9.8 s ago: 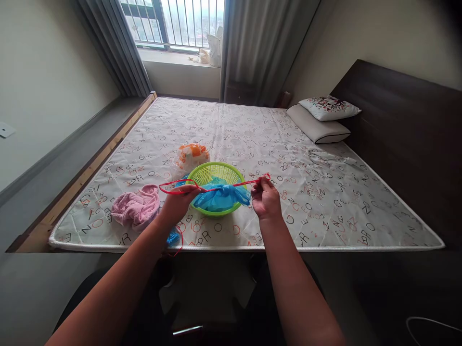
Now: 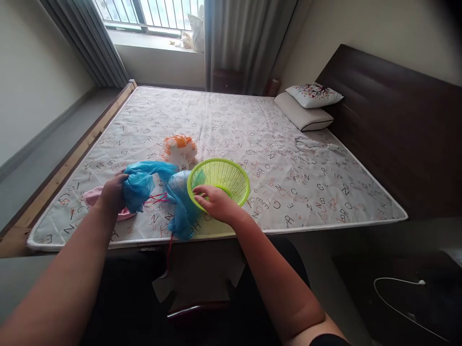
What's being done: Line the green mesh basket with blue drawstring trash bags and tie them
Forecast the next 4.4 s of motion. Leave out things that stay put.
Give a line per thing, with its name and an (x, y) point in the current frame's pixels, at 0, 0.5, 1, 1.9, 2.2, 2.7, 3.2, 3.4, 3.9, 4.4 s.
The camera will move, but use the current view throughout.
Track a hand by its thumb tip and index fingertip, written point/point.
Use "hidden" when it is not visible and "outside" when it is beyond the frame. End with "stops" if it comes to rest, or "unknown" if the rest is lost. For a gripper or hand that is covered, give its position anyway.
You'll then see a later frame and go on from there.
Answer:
empty blue drawstring trash bag: (147, 182) (174, 219) (210, 203) (210, 193) (212, 195) (201, 192) (210, 186) (210, 189) (210, 205) (221, 190)
left hand: (136, 175)/(136, 174) (178, 196)/(194, 187) (194, 208)/(204, 187) (191, 186)/(187, 186) (204, 188)/(199, 171) (167, 175)/(172, 167) (168, 171)/(169, 177) (178, 171)/(179, 176) (193, 191)/(184, 188) (183, 185)/(184, 167)
right hand: (192, 197)/(190, 195) (202, 188)/(200, 179) (228, 192)/(228, 187) (242, 173)/(239, 170) (226, 176)/(226, 171) (233, 173)/(238, 175) (250, 171)/(252, 167) (245, 174)/(242, 164) (231, 179)/(235, 182) (242, 169)/(245, 170)

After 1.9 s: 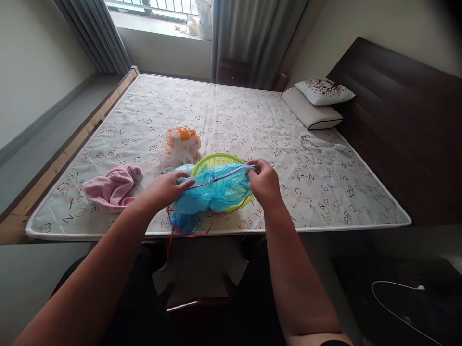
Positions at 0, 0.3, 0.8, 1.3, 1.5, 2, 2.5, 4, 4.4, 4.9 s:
empty blue drawstring trash bag: (214, 189) (217, 191) (206, 187) (215, 182) (215, 185) (215, 202) (226, 186) (223, 182) (226, 195) (220, 195)
left hand: (194, 181)/(190, 180) (209, 184)/(204, 166) (171, 168)/(176, 160) (171, 164)/(172, 170) (183, 164)/(183, 170) (197, 186)/(188, 183) (187, 179)/(188, 161) (181, 181)/(183, 176) (209, 192)/(202, 165) (200, 179)/(202, 177)
right hand: (249, 170)/(246, 167) (233, 172)/(233, 167) (241, 169)/(245, 172) (258, 168)/(260, 164) (253, 172)/(250, 160) (238, 176)/(241, 179) (250, 166)/(253, 167) (273, 161)/(264, 164) (249, 164)/(241, 171) (235, 192)/(237, 181)

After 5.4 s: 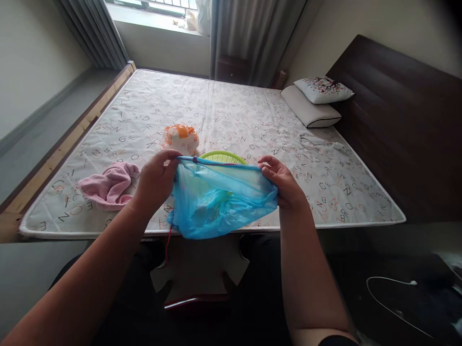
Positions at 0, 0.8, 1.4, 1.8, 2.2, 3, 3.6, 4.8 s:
green mesh basket: (219, 173) (219, 173) (219, 173) (219, 173) (219, 173) (219, 173) (219, 173) (218, 209)
empty blue drawstring trash bag: (222, 197) (219, 190) (217, 177) (228, 178) (220, 179) (221, 194) (215, 192) (216, 206)
left hand: (176, 161)/(180, 157) (184, 173)/(178, 176) (175, 157)/(175, 156) (181, 169)/(175, 159) (168, 162)/(170, 161) (192, 197)/(194, 195) (192, 178)/(189, 166) (195, 188)/(193, 189)
right hand: (261, 169)/(260, 164) (261, 158)/(266, 162) (266, 159)/(266, 166) (271, 154)/(267, 163) (262, 167)/(261, 168) (254, 178)/(255, 179) (243, 176)/(245, 167) unknown

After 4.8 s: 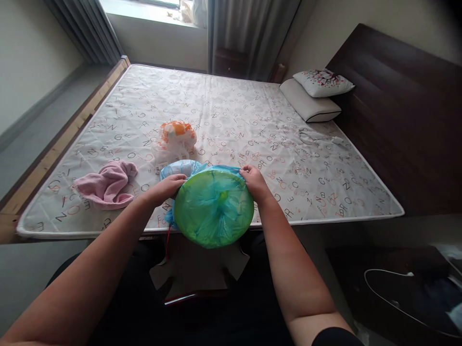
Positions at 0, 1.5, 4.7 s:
green mesh basket: (214, 207) (216, 181) (184, 203)
empty blue drawstring trash bag: (214, 203) (216, 183) (185, 201)
left hand: (193, 186)/(190, 187) (189, 181)/(197, 175) (200, 208)/(207, 200)

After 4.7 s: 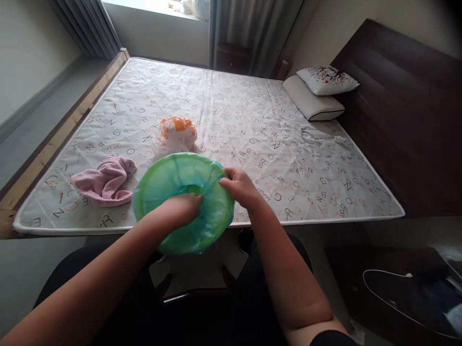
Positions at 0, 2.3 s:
green mesh basket: (183, 202) (233, 160)
empty blue drawstring trash bag: (185, 200) (234, 163)
white and orange plastic bag: (177, 134) (148, 145)
left hand: (200, 207)/(207, 198) (109, 124)/(96, 111)

